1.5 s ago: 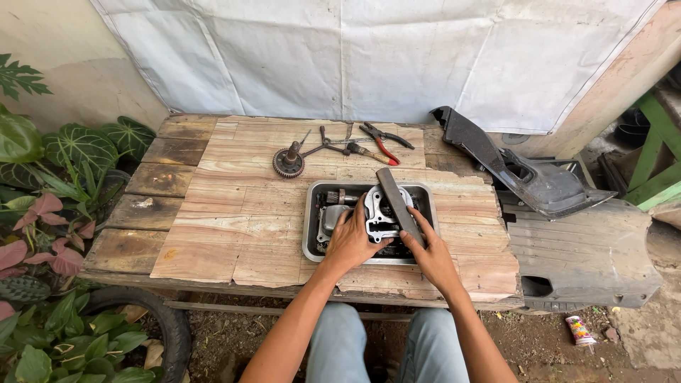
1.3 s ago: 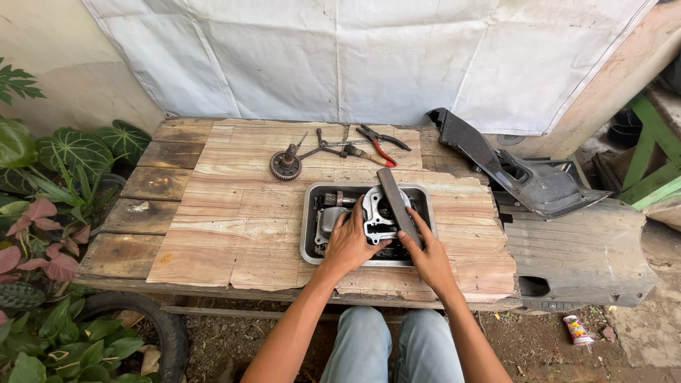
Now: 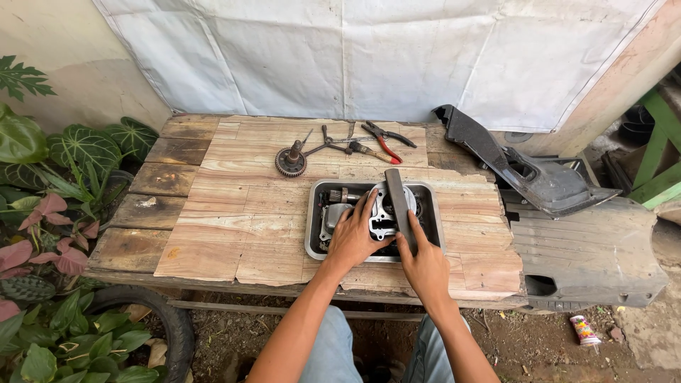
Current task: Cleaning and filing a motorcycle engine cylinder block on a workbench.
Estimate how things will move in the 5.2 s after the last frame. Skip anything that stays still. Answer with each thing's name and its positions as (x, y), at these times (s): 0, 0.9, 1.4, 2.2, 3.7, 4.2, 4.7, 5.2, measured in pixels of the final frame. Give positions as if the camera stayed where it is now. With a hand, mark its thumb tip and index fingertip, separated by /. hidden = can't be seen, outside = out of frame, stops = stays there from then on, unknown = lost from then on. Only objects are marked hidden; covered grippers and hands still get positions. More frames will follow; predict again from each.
flat grey file: (401, 210) (401, 218) (402, 223) (398, 208) (411, 202) (397, 185) (402, 185) (400, 192)
left hand: (392, 242)/(373, 189) (395, 236)/(374, 187) (394, 237)/(375, 187) (393, 238)/(376, 186) (395, 236)/(376, 186) (383, 205)/(353, 178) (387, 203)/(372, 182) (382, 203)/(373, 182)
right hand: (399, 237)/(411, 213) (397, 246)/(407, 222) (398, 252)/(410, 226) (392, 235)/(404, 212) (409, 228)/(418, 204) (402, 210)/(403, 187) (408, 210)/(410, 185) (401, 218)/(408, 191)

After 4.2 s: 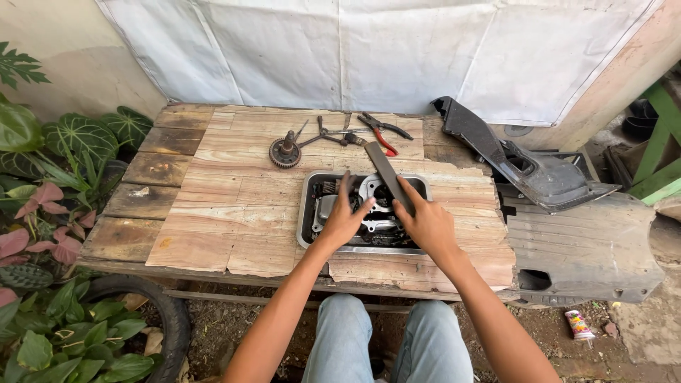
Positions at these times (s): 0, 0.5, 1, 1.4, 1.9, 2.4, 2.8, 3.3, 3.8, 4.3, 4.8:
flat grey file: (389, 178) (395, 178) (393, 185) (396, 196) (396, 201) (397, 201) (391, 202) (388, 198) (390, 196) (388, 189) (391, 190)
left hand: (375, 198)/(346, 171) (380, 197)/(366, 175) (375, 196)/(367, 175) (377, 200)/(370, 175) (375, 199)/(369, 176) (366, 189)/(367, 175) (365, 187)/(369, 174) (371, 189)/(369, 176) stops
right hand: (395, 203)/(396, 180) (401, 204)/(403, 178) (394, 212)/(401, 185) (397, 222)/(406, 196) (391, 226)/(403, 199) (395, 230)/(407, 203) (388, 231)/(398, 203) (387, 227)/(394, 202) (393, 223)/(399, 199) (388, 216)/(396, 193) (391, 218)/(398, 193)

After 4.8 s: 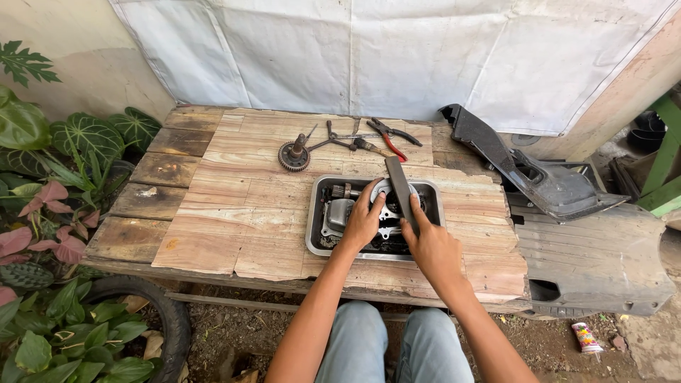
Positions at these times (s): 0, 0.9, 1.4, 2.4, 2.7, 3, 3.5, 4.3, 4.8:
flat grey file: (403, 195) (404, 195) (401, 199) (403, 202) (406, 218) (400, 197) (399, 201) (397, 200) (403, 210)
right hand: (403, 222)/(410, 198) (401, 221)/(411, 198) (399, 226)/(408, 202) (402, 232)/(414, 206) (404, 250)/(417, 222) (399, 224)/(412, 201) (398, 228)/(407, 204) (396, 229)/(406, 205) (404, 239)/(412, 214)

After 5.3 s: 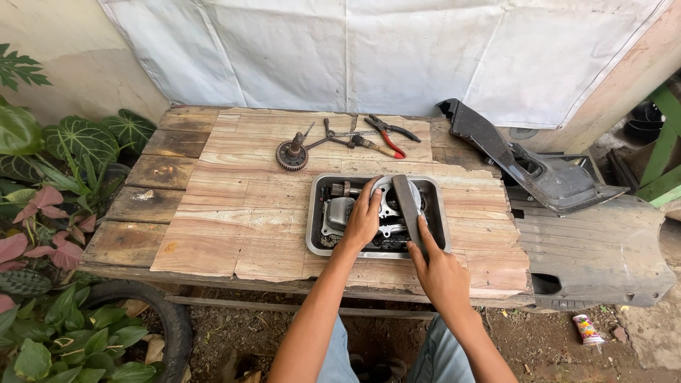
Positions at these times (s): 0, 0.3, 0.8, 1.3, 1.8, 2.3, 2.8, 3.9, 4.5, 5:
flat grey file: (410, 216) (404, 190) (400, 183) (401, 186) (402, 187) (405, 193) (404, 190) (400, 192) (398, 194) (402, 190)
right hand: (410, 247)/(419, 220) (403, 218)/(411, 195) (399, 209)/(406, 187) (400, 210)/(409, 187) (401, 211)/(409, 188) (402, 220)/(411, 197) (402, 217)/(411, 193) (399, 218)/(408, 195) (398, 221)/(405, 196) (401, 217)/(409, 191)

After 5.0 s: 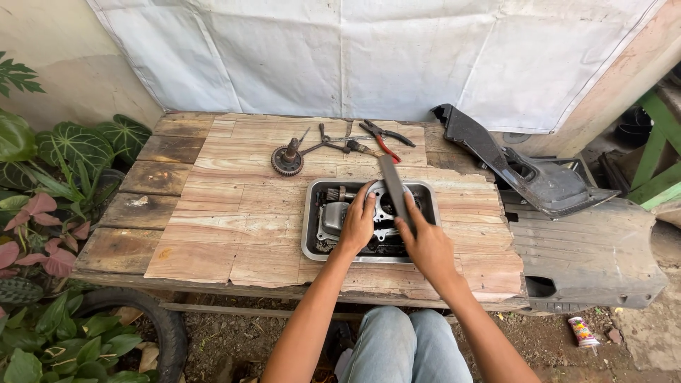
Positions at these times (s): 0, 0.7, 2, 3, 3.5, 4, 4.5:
flat grey file: (396, 194) (401, 196) (398, 216) (399, 212) (400, 206) (395, 199) (401, 209)
left hand: (370, 194)/(375, 182) (371, 193)/(376, 181) (372, 192)/(376, 180) (380, 198)/(376, 182) stops
right hand: (395, 220)/(403, 194) (399, 222)/(407, 199) (395, 247)/(405, 221) (397, 241)/(407, 217) (395, 234)/(406, 210) (392, 226)/(403, 202) (398, 238)/(408, 213)

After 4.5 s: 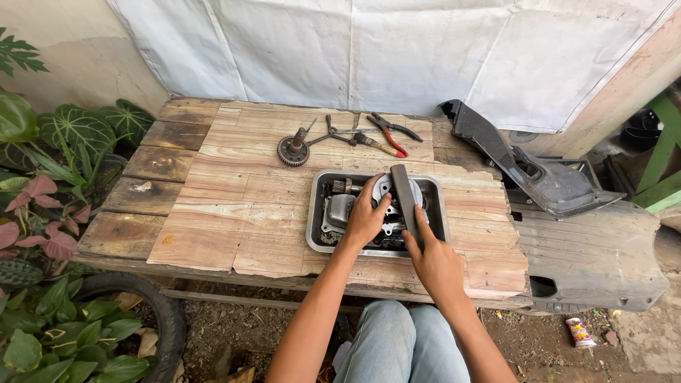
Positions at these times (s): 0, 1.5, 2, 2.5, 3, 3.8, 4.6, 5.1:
flat grey file: (408, 205) (407, 214) (409, 218) (410, 212) (411, 212) (405, 191) (411, 215) (410, 222)
right hand: (404, 234)/(415, 210) (404, 247)/(413, 221) (407, 249)/(418, 223) (408, 243)/(418, 219) (407, 241)/(418, 216) (403, 218)/(412, 195) (410, 245)/(420, 220) (407, 253)/(419, 226)

